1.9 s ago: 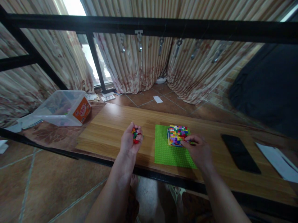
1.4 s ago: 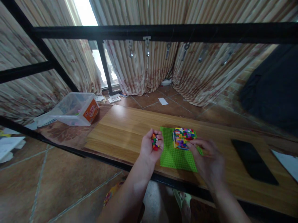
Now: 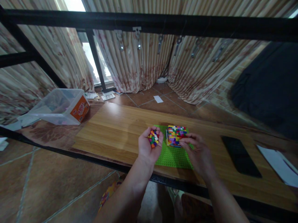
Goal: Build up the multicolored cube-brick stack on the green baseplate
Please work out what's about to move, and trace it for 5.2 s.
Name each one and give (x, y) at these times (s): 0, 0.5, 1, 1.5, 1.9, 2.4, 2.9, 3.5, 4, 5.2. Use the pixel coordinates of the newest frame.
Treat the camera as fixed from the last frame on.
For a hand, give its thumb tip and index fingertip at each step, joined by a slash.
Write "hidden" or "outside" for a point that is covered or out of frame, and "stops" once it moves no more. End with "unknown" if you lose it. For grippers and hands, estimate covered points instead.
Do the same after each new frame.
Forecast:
handful of small multicolored bricks: (154, 138) (152, 139) (156, 140) (162, 143) (164, 145) (165, 148) (157, 143) (156, 144) (156, 144) (161, 143)
left hand: (151, 128)/(153, 129) (151, 129)/(154, 129) (154, 130)/(156, 130) (161, 132)/(164, 133) (164, 134)/(168, 136) (165, 136)/(170, 137) (157, 132)/(159, 132) (157, 135)/(159, 135) (156, 134)/(159, 135) (160, 132)/(166, 132)
right hand: (181, 141)/(179, 142) (180, 140)/(179, 142) (179, 139)/(179, 142) (171, 139)/(168, 148) (172, 143)/(171, 148) (170, 143)/(170, 150) (189, 139)/(189, 138) (179, 140)/(173, 141) (179, 140)/(175, 142) (166, 150)/(163, 147)

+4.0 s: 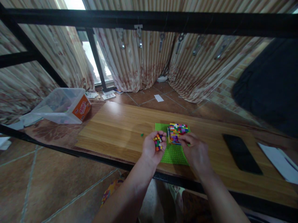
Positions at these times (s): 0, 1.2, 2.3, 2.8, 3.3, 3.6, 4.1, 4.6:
handful of small multicolored bricks: (158, 142) (163, 141) (170, 150) (159, 141) (161, 142) (162, 144) (168, 147) (161, 143)
left hand: (158, 133)/(161, 133) (162, 130)/(168, 130) (179, 136)/(176, 146) (162, 130)/(164, 136) (164, 131)/(166, 137) (167, 134)/(169, 138) (175, 137)/(174, 142) (166, 133)/(169, 135)
right hand: (181, 138)/(177, 140) (168, 148)/(165, 144) (175, 142)/(175, 140) (181, 137)/(177, 138) (177, 137)/(176, 139) (177, 139)/(174, 140) (179, 139)/(175, 135) (182, 137)/(178, 138)

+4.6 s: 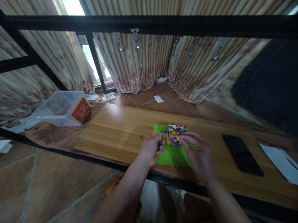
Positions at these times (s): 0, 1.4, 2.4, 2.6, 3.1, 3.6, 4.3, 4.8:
handful of small multicolored bricks: (159, 144) (159, 143) (161, 140) (161, 140) (162, 145) (167, 150) (152, 143) (150, 141)
left hand: (164, 135)/(167, 137) (162, 134)/(167, 136) (159, 132)/(165, 131) (159, 132)/(165, 131) (163, 135)/(168, 134) (172, 136)/(173, 142) (161, 134)/(158, 138) (157, 132)/(155, 135)
right hand: (180, 139)/(177, 139) (182, 141)/(179, 134) (161, 149)/(158, 148) (163, 149)/(159, 145) (165, 146)/(161, 140) (175, 139)/(175, 137) (179, 138)/(179, 137) (173, 139)/(171, 139)

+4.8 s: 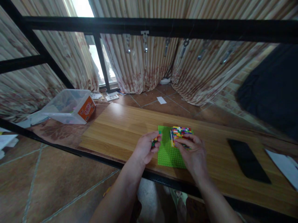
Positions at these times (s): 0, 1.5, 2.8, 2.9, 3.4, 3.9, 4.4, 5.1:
green baseplate with multicolored brick stack: (178, 147) (178, 147) (177, 155) stops
handful of small multicolored bricks: (155, 142) (165, 138) (168, 137) (169, 137) (185, 143) (171, 135) (167, 135) (168, 136)
left hand: (162, 133)/(160, 136) (170, 125)/(169, 133) (172, 122)/(172, 131) (174, 123)/(174, 132) (193, 128)/(189, 142) (176, 121)/(176, 130) (170, 121)/(170, 130) (172, 122)/(172, 131)
right hand: (177, 141)/(175, 141) (186, 125)/(184, 126) (178, 132)/(175, 134) (180, 134)/(178, 133) (190, 136)/(182, 135) (191, 132)/(186, 134) (181, 133)/(177, 134) (181, 133)/(176, 135)

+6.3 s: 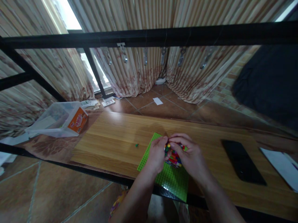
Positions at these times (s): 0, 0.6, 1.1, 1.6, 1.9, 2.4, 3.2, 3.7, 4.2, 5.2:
handful of small multicolored bricks: (167, 149) (166, 148) (160, 146) (162, 147) (165, 148) hidden hidden hidden hidden hidden
small yellow brick: hidden (175, 142) (162, 134) (163, 135) (168, 137) (178, 141) hidden hidden hidden hidden
left hand: (169, 136)/(169, 143) (176, 140)/(174, 150) (163, 131)/(163, 140) (164, 132)/(164, 142) (168, 134)/(167, 144) (180, 140)/(176, 148) (169, 133)/(168, 141) (167, 132)/(169, 141) (176, 137)/(175, 145) (166, 133)/(166, 139)
right hand: (172, 142)/(168, 143) (178, 140)/(176, 144) (175, 141)/(174, 142) (173, 141)/(171, 143) (174, 142)/(174, 140) (178, 141)/(176, 143) (177, 142)/(175, 143) (177, 141)/(174, 145) (181, 140)/(177, 138) (184, 142)/(182, 142)

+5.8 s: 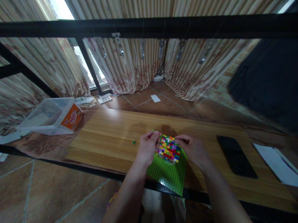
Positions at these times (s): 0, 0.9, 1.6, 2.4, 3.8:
green baseplate with multicolored brick stack: (164, 160) (165, 160) (170, 159) stops
left hand: (162, 130)/(161, 136) (159, 134)/(159, 140) (154, 129)/(160, 129) (160, 131)/(166, 132) (164, 130)/(159, 140)
right hand: (176, 140)/(174, 141) (177, 143)/(176, 141) (176, 141)/(172, 138) (159, 150)/(154, 148) (184, 136)/(180, 133)

